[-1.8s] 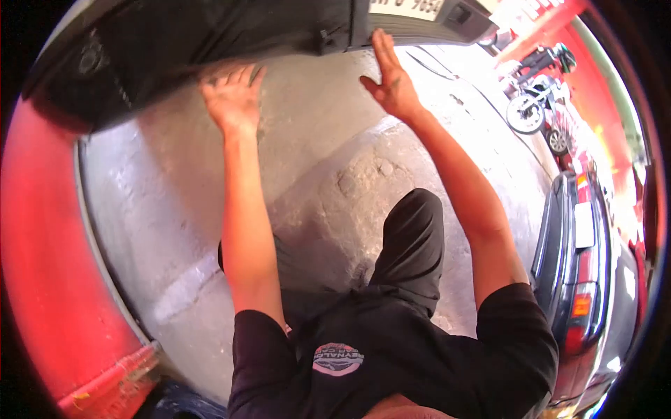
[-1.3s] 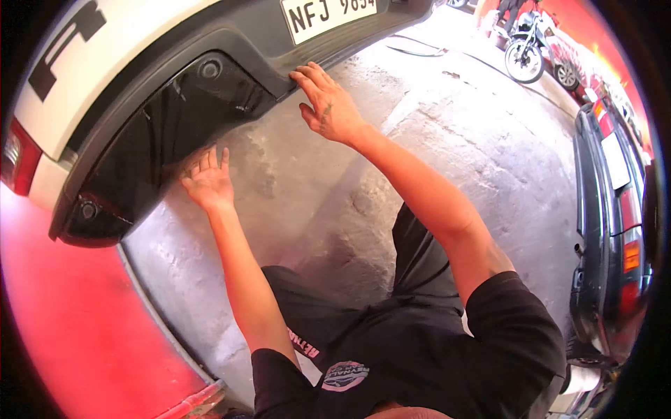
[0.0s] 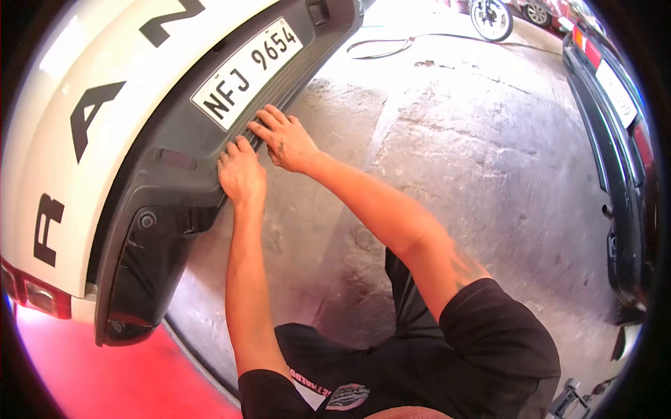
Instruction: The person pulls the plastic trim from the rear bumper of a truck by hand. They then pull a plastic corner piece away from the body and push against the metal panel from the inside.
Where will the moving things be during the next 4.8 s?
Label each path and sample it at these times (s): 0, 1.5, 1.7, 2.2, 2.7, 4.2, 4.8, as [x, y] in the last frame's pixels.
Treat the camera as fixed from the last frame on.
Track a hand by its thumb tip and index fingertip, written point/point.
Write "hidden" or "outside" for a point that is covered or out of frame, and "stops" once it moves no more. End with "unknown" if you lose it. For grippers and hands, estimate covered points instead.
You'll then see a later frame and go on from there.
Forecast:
black plastic bumper trim: [204, 162] [213, 156] [216, 150] [224, 144] [229, 150] [261, 118] [252, 120]
left hand: [253, 152]/[239, 137] [263, 139]/[247, 133] [263, 137]/[248, 136] [272, 141]/[253, 132] [271, 149]/[255, 131] [272, 147]/[252, 131] [265, 149]/[239, 127]
right hand: [271, 144]/[253, 121] [327, 242]/[325, 238] [323, 244]/[322, 242] [323, 235]/[320, 236] [320, 233]/[315, 230] [269, 138]/[257, 136] [268, 144]/[258, 140]

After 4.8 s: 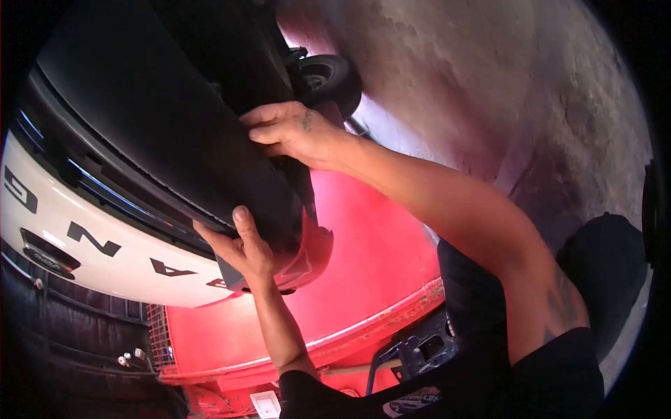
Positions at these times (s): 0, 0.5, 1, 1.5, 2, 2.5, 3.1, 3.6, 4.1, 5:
black plastic bumper trim: [183, 220] [183, 217] [188, 219] [193, 219] [194, 220] [211, 233] [216, 241] [216, 277] [234, 287] [249, 270]
left hand: [237, 204]/[195, 198] [239, 203]/[194, 200] [239, 202]/[196, 198] [240, 202]/[200, 196] [239, 202]/[201, 196] [238, 203]/[200, 197] [230, 230]/[190, 221] [257, 260]/[225, 251] [326, 252]/[319, 243] [315, 226]/[302, 218]
right hand: [247, 127]/[234, 129] [214, 86]/[204, 95] [247, 127]/[236, 140] [275, 171]/[250, 151] [283, 182]/[252, 140] [301, 184]/[273, 162] [197, 297]/[187, 294] [239, 292]/[220, 302] [244, 296]/[223, 287] [249, 297]/[231, 279]

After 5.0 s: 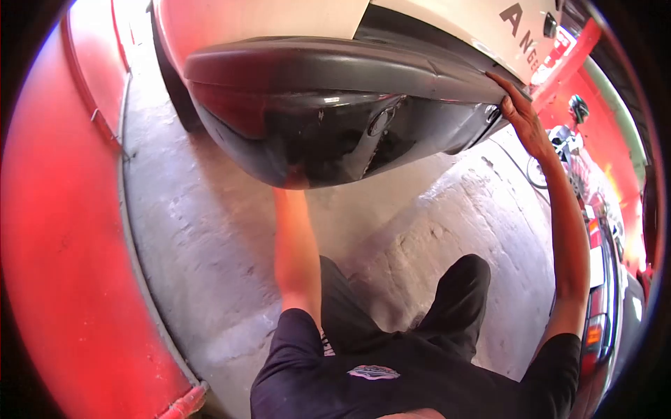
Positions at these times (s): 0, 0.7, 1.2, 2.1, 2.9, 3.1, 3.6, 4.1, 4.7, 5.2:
black plastic bumper trim: [461, 79] [456, 82] [475, 90] [484, 90] [508, 99] [516, 104] [517, 107] [518, 109] [515, 106] [520, 105]
left hand: [258, 126]/[282, 99] [274, 127]/[298, 102] unknown
right hand: [503, 95]/[490, 73] [502, 95]/[487, 70] [505, 96]/[492, 74] [502, 106]/[499, 76] [501, 117]/[516, 86] [501, 125]/[519, 88] [505, 133]/[517, 93] [517, 130]/[518, 96] [514, 126]/[516, 95] [507, 127]/[510, 93]

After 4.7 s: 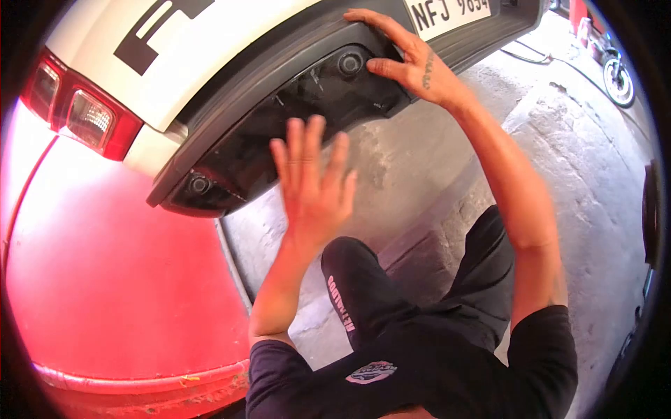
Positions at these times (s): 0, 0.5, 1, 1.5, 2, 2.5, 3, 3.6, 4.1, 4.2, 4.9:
black plastic bumper trim: [356, 34] [357, 27] [333, 35] [285, 64] [251, 99] [249, 93] [254, 92] [252, 76] [230, 93] [231, 95] [194, 147]
left hand: [348, 169]/[341, 132] [259, 96]/[231, 81] [228, 128]/[201, 114] [178, 170]/[151, 167] [177, 183]/[163, 175] [171, 185]/[156, 177] [166, 186]/[154, 175] [160, 192]/[155, 177] [145, 203]/[144, 189] [145, 199]/[145, 187] [154, 195]/[143, 187]
right hand: [374, 57]/[354, 17] [369, 66]/[361, 16] [386, 79]/[392, 41] [385, 79]/[394, 51] [382, 102]/[369, 51] [387, 82]/[384, 26] outside outside [259, 8]/[295, 11] [257, 11]/[293, 15] [246, 126]/[233, 83]

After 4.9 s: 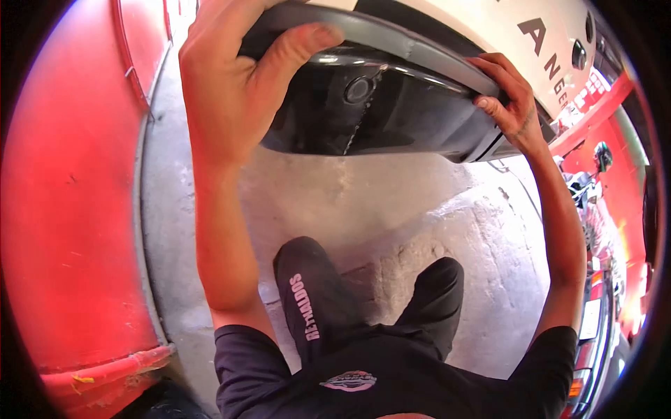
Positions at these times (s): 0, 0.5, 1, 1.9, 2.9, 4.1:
black plastic bumper trim: [477, 79] [501, 67] [516, 90] [423, 87] [385, 59] [372, 127]
left hand: [334, 27]/outside [326, 38]/[299, 8] [316, 28]/[301, 11] [520, 119]/[528, 98] [522, 122]/[529, 107] [514, 119]/[516, 94]
right hand: [472, 105]/[472, 60] [469, 100]/[469, 61] [508, 68]/[495, 68] [530, 99]/[516, 97] [493, 173]/[509, 159] [495, 170]/[505, 138]

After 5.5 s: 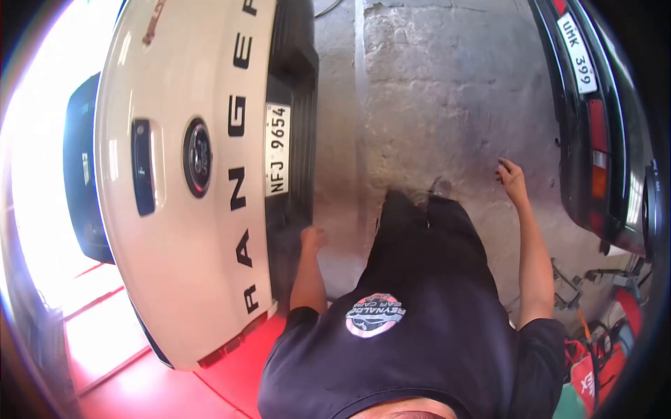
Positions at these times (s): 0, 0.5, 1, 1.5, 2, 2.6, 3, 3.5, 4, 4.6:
left hand: [314, 220]/[317, 222] [309, 54]/[307, 45] [303, 39]/[304, 38] [299, 38]/[301, 36] [306, 8]/[293, 6] outside outside outside outside outside
right hand: [499, 167]/[496, 161] [493, 211]/[494, 210] [477, 117]/[479, 118] [485, 105]/[484, 108] [506, 27]/[504, 28] outside outside outside outside outside

